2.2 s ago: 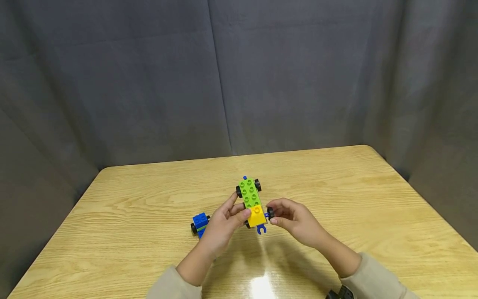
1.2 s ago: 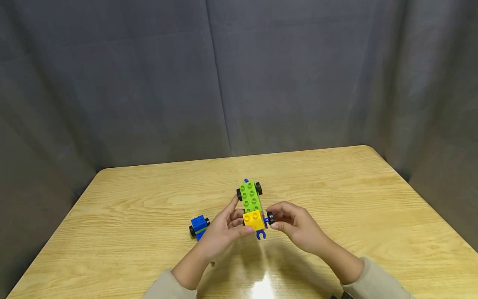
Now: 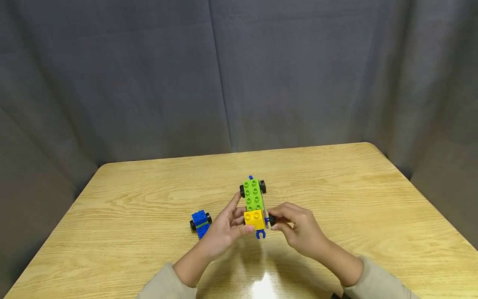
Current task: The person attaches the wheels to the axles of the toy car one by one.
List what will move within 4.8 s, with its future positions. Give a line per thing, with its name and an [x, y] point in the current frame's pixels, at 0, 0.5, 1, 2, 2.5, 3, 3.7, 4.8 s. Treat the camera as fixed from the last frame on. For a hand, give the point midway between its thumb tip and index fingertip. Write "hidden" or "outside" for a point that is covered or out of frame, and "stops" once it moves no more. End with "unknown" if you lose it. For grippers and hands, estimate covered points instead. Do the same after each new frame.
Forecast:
green and yellow toy car: [255, 205] [256, 208] [254, 197] [256, 210] [262, 220] [266, 229] [269, 229] [265, 218]
black toy wheel: [272, 220] [273, 223] [266, 214] [265, 228] [269, 241] [271, 251] [266, 251] [249, 227]
left hand: [247, 203] [249, 204] [247, 195] [248, 204] [253, 213] [257, 219] [258, 222] [250, 202]
right hand: [268, 217] [269, 220] [265, 211] [273, 208] [278, 199] [277, 201] [281, 213] [281, 220]

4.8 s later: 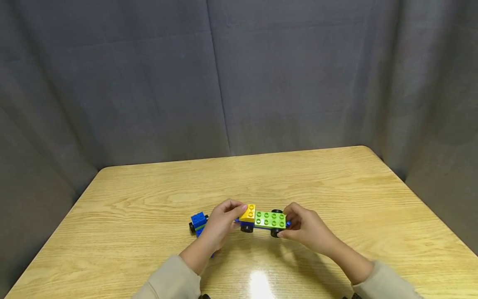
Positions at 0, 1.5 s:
black toy wheel: [246, 228] [251, 213]
left hand: [247, 203] [255, 193]

